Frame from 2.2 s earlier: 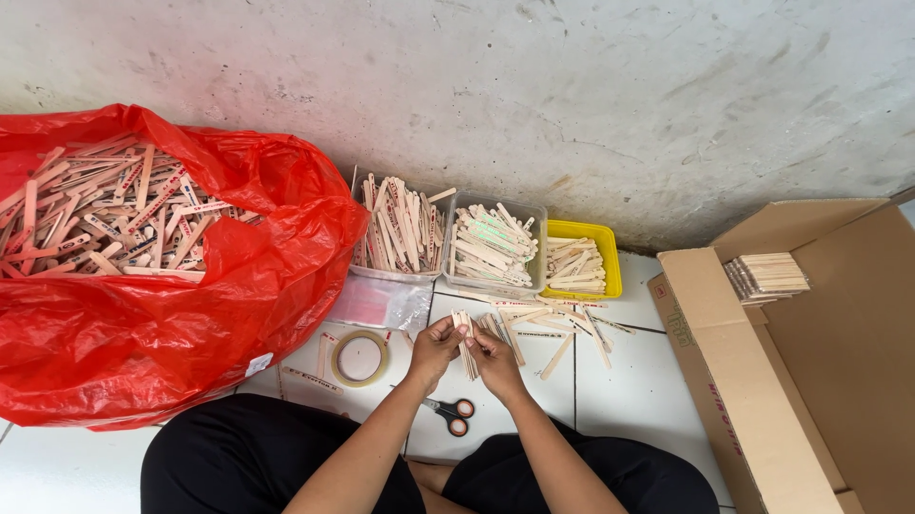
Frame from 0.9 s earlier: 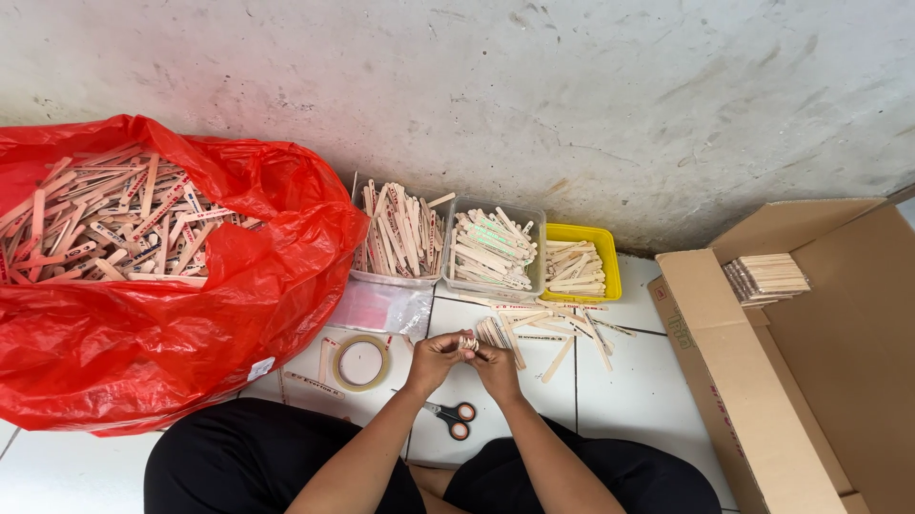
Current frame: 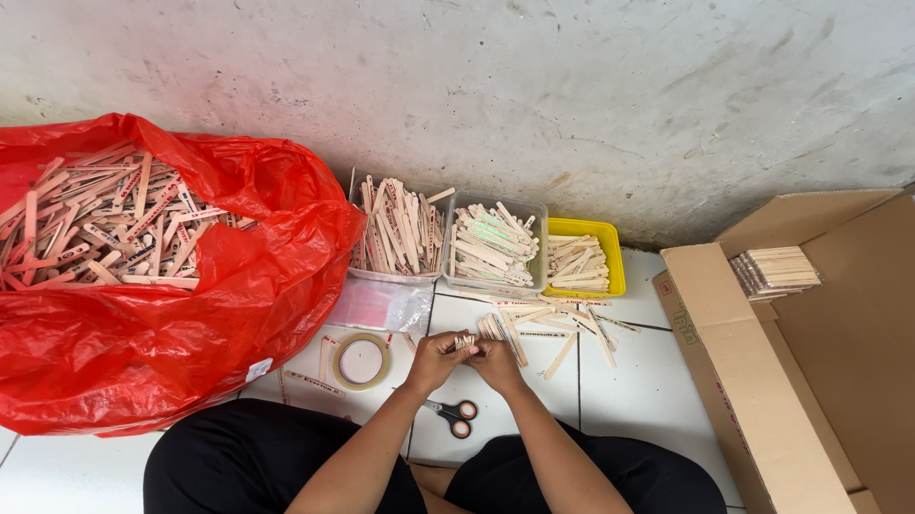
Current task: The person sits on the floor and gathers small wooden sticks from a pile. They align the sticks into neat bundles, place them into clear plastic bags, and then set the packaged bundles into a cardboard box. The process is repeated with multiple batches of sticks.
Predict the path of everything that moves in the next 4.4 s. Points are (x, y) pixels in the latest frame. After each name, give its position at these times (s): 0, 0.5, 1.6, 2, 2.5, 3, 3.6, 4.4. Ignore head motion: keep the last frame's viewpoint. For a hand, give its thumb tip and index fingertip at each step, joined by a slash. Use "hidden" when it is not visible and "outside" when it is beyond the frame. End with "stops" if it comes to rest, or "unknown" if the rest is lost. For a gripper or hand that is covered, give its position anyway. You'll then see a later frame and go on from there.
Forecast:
bundle of wooden sticks: (466, 343) (468, 342) (456, 321) (453, 318) (450, 316) (451, 345) (451, 338) (454, 329)
small bunch of wooden sticks: (493, 328) (493, 328) hidden hidden (503, 333) (505, 330) (474, 327) hidden
left hand: (477, 347)/(476, 338) (482, 349)/(483, 337) (463, 322)/(466, 317) (465, 326)/(470, 319) (455, 320)/(460, 318) (458, 328)/(459, 337) (463, 324)/(465, 328) (454, 321)/(456, 320)
right hand: (462, 352)/(466, 357) (465, 348)/(474, 360) (489, 337)/(474, 319) (473, 340)/(449, 317) (506, 338)/(518, 333) (505, 341)/(515, 339) (473, 343)/(470, 341) (471, 344)/(467, 330)

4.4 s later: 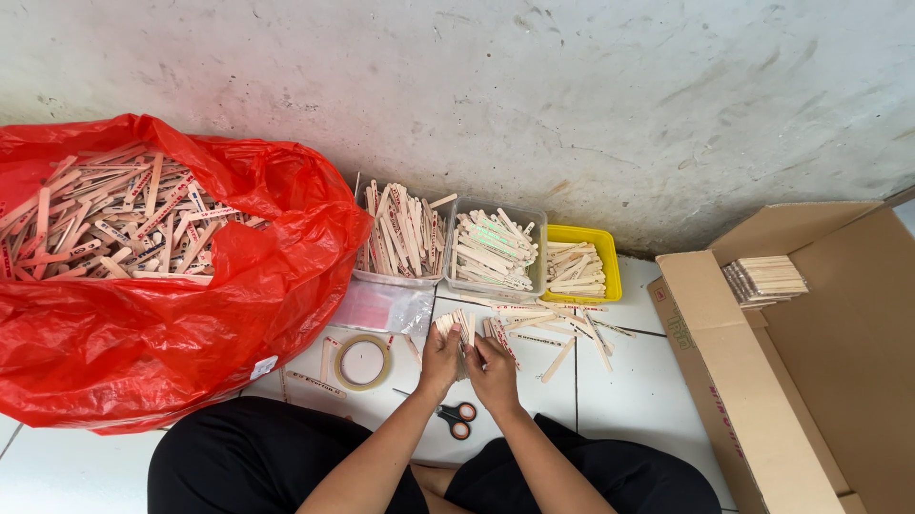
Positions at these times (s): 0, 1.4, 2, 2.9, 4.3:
right hand: (472, 347)/(469, 333) (482, 342)/(479, 320) (453, 373)/(469, 311) (440, 390)/(486, 307) (448, 367)/(450, 345)

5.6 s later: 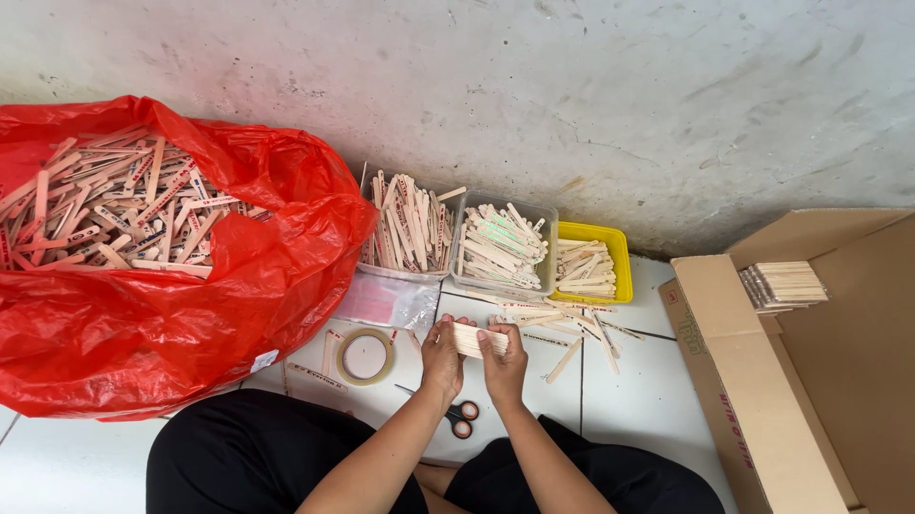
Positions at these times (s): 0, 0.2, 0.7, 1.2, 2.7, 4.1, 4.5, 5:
bundle of wooden sticks: (479, 341) (480, 345) (511, 322) (525, 319) (442, 310) (514, 331) (494, 345) (513, 329)
clear plastic bag: hidden hidden hidden (415, 294) (413, 257) (438, 326) (429, 323) (449, 321)
left hand: (448, 314)/(454, 317) (448, 319)/(454, 323) (451, 316)/(441, 316) (430, 309)/(430, 313) (404, 240)/(398, 237) (460, 315)/(456, 317) (451, 306)/(443, 309) (475, 326)/(462, 326)
right hand: (481, 328)/(490, 332) (484, 329)/(492, 337) (529, 308)/(532, 319) (543, 305)/(545, 318) (457, 298)/(464, 309) (530, 310)/(536, 320) (507, 322)/(515, 335) (528, 311)/(533, 325)

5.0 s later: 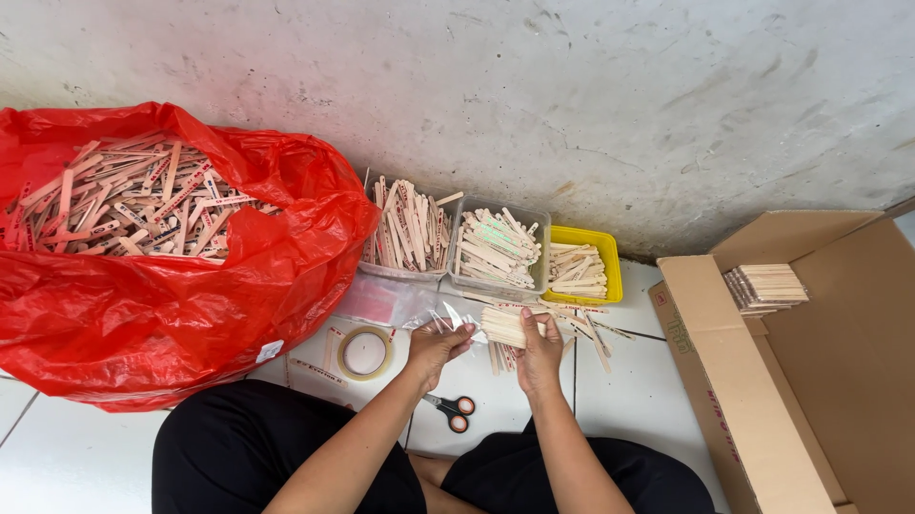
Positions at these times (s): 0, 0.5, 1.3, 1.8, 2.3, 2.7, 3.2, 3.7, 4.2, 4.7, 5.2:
bundle of wooden sticks: (510, 327) (512, 332) (507, 330) (506, 336) (514, 330) (512, 336) (524, 334) (508, 329) (471, 341) (481, 339) (443, 329)
clear plastic bag: (449, 320) (440, 313) (446, 317) (446, 321) (448, 322) (450, 319) (452, 320) (468, 322) (467, 336) (472, 335) (446, 330)
left hand: (474, 325)/(461, 326) (459, 307)/(461, 320) (469, 313)/(463, 323) (457, 303)/(456, 319) (468, 309)/(465, 324) (473, 315)/(474, 332) (468, 309)/(478, 342) (492, 335)/(493, 351) (499, 354)/(486, 349) (460, 317)/(457, 307) (454, 308)/(461, 306)
right hand: (524, 309)/(529, 322) (529, 308)/(534, 322) (522, 309)/(526, 322) (515, 315)/(525, 325) (529, 310)/(537, 321) (521, 314)/(530, 323) (535, 309)/(545, 318) (523, 314)/(530, 324) (494, 324)/(495, 333) (496, 335)/(497, 338) (458, 362)/(460, 331)

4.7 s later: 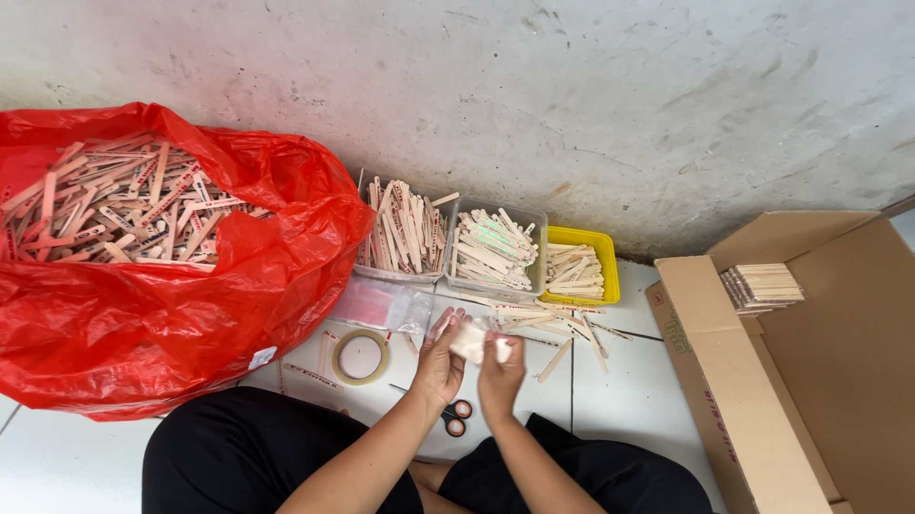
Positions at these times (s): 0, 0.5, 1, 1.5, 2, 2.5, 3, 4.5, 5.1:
bundle of wooden sticks: (478, 343) (440, 332) (435, 331) (409, 327) (416, 331) (417, 332) (410, 330) (427, 335) (422, 334)
clear plastic bag: (469, 338) (443, 334) (436, 331) (413, 330) (421, 334) (421, 335) (416, 331) (430, 338) (428, 337)
few loose wooden sticks: hidden (495, 334) (495, 334) (502, 338) (503, 334) (503, 332) (465, 350) hidden hidden
left hand: (457, 321)/(454, 310) (450, 311)/(458, 309) (453, 315)/(457, 322) (429, 310)/(427, 324) (438, 315)/(433, 326) (438, 316)/(433, 325) (427, 308)/(421, 314) (451, 323)/(442, 326) (449, 321)/(440, 325)
right hand: (493, 338)/(494, 342) (455, 366)/(457, 334) (455, 356)/(448, 352) (500, 347)/(508, 337) (512, 348)/(513, 343) (516, 349)/(518, 336) (483, 364)/(480, 358) (493, 351)/(503, 347) (503, 353)/(505, 348)

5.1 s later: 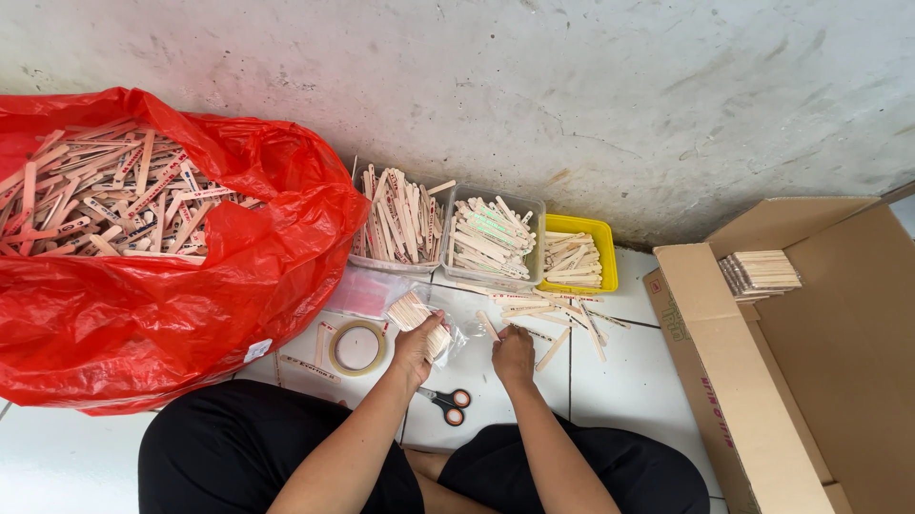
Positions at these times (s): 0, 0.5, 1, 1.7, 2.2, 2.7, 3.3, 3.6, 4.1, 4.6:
bundle of wooden sticks: (419, 324) (418, 323) (414, 320) (417, 323) (412, 324) (414, 322) (409, 317) (399, 315) (430, 319) (441, 324)
clear plastic bag: (425, 327) (422, 326) (418, 323) (423, 325) (419, 326) (421, 324) (416, 318) (405, 316) (432, 321) (443, 327)
few loose wooden sticks: (489, 326) (520, 328) (518, 319) (507, 326) (516, 312) (529, 315) (504, 305) (465, 329) hidden hidden
left hand: (445, 311)/(436, 315) (443, 310)/(433, 315) (438, 308)/(431, 313) (441, 309)/(434, 314) (433, 306)/(429, 310) (435, 307)/(431, 311) (430, 300)/(425, 305) (417, 293)/(415, 297) (458, 312)/(437, 308) (469, 327)/(459, 319)
right hand: (500, 342)/(502, 337) (535, 343)/(533, 333) (536, 327)/(529, 313) (520, 337)/(520, 330) (522, 322)/(523, 313) (525, 319)/(530, 303) (511, 320)/(505, 306) (486, 344)/(477, 320) (480, 350)/(478, 311) (468, 344)/(473, 339)

